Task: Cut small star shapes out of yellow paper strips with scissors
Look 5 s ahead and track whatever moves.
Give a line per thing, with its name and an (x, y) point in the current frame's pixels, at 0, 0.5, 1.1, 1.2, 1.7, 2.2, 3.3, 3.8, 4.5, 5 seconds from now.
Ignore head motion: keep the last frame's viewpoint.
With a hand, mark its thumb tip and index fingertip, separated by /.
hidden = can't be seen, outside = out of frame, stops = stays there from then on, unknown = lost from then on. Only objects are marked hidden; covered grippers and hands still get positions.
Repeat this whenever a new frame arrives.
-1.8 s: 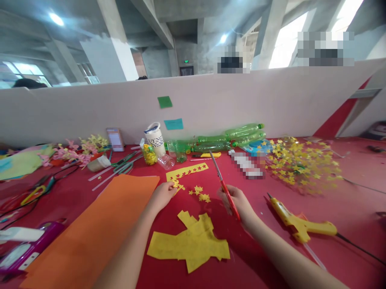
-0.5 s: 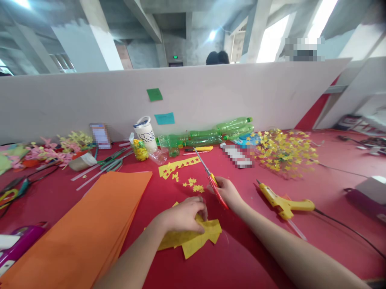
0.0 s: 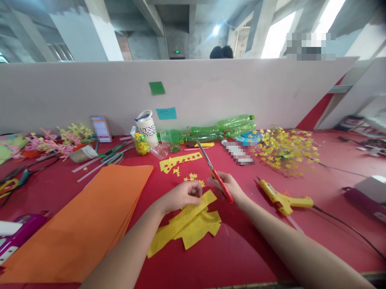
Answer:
red-handled scissors: (215, 175) (210, 181) (207, 184) (207, 186) (204, 188) (205, 188) (206, 190) (206, 188) (204, 188) (203, 187)
yellow paper strip: (183, 221) (181, 210) (164, 202) (164, 203) (165, 187) (165, 191) (164, 186) (160, 193) (192, 207) (195, 200)
left hand: (202, 203)/(200, 198) (204, 189)/(206, 192) (182, 165)/(182, 170) (181, 166)/(182, 170) (181, 168)/(182, 173) (181, 168)/(181, 172) (179, 172)/(179, 176) (179, 170)/(180, 175) (181, 167)/(179, 179) (182, 167)/(181, 178)
right hand: (209, 179)/(215, 185) (204, 188)/(208, 191) (202, 195)/(216, 198) (201, 197)/(216, 200) (202, 197)/(216, 204) (203, 196)/(215, 205) (203, 194)/(215, 204) (202, 197)/(216, 200) (202, 193)/(210, 205) (199, 191)/(209, 205)

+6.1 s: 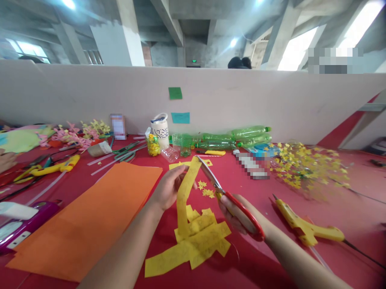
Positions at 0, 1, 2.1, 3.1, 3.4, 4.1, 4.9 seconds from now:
red-handled scissors: (221, 191) (216, 199) (215, 201) (215, 200) stops
yellow paper strip: (183, 197) (164, 167) (162, 167) (165, 164) (165, 165) (158, 184) (161, 183)
left hand: (188, 168)/(192, 176) (189, 170)/(192, 176) (184, 168)/(186, 178) (183, 170)/(182, 178) (184, 169)/(184, 179) (190, 171)/(194, 181) (190, 172)/(193, 181)
right hand: (220, 196)/(228, 215) (207, 206)/(221, 216) (211, 203)/(222, 221) (213, 205)/(223, 222) (212, 205)/(223, 221) (211, 204)/(218, 220) (212, 201)/(221, 219)

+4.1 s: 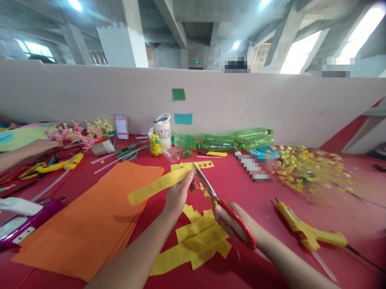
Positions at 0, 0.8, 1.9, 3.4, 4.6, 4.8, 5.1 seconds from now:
yellow paper strip: (160, 184) (163, 182) (186, 160) (187, 161) (188, 162) (185, 161) (183, 160)
left hand: (193, 172)/(196, 182) (192, 172)/(195, 182) (186, 167)/(187, 162) (187, 167)/(188, 162) (186, 168)/(187, 162) (187, 168)/(185, 164) (189, 169)/(183, 163)

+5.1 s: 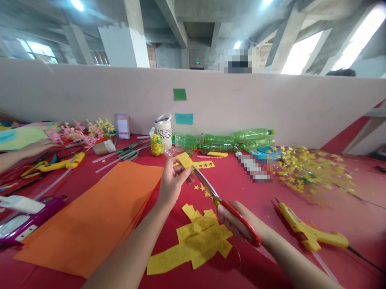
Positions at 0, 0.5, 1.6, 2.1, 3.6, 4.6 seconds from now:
yellow paper strip: (185, 160) (187, 164) (186, 164) (187, 164) (193, 169) (191, 168)
left hand: (191, 168)/(184, 163) (192, 169)/(192, 175) (194, 169)/(192, 175) (188, 167)/(187, 166) (186, 178)/(193, 167) (186, 173)/(187, 154)
right hand: (216, 206)/(223, 222) (217, 205)/(224, 220) (214, 202)/(223, 221) (210, 207)/(223, 221) (217, 216)/(226, 228) (216, 207)/(226, 223)

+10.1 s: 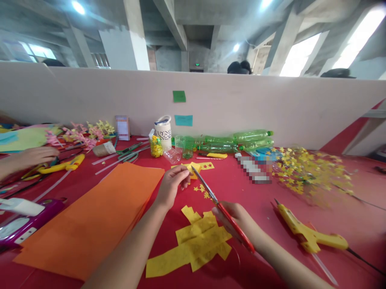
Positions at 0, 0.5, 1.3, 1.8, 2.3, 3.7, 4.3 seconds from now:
red-handled scissors: (217, 203) (217, 203) (217, 204) (219, 202) (218, 202) (219, 197) (227, 191)
yellow paper strip: (194, 169) (195, 171) (194, 173) (193, 170) (190, 166) (207, 201) (204, 199)
left hand: (189, 171)/(190, 178) (187, 171)/(187, 177) (188, 175)/(187, 180) (192, 172)/(196, 179) (189, 170)/(191, 175) (207, 206)/(200, 212) (215, 213)/(216, 199)
right hand: (209, 211)/(223, 222) (212, 215)/(223, 225) (214, 210)/(224, 226) (212, 212)/(224, 218) (212, 213)/(225, 220) (209, 208)/(213, 207) (213, 200)/(215, 203)

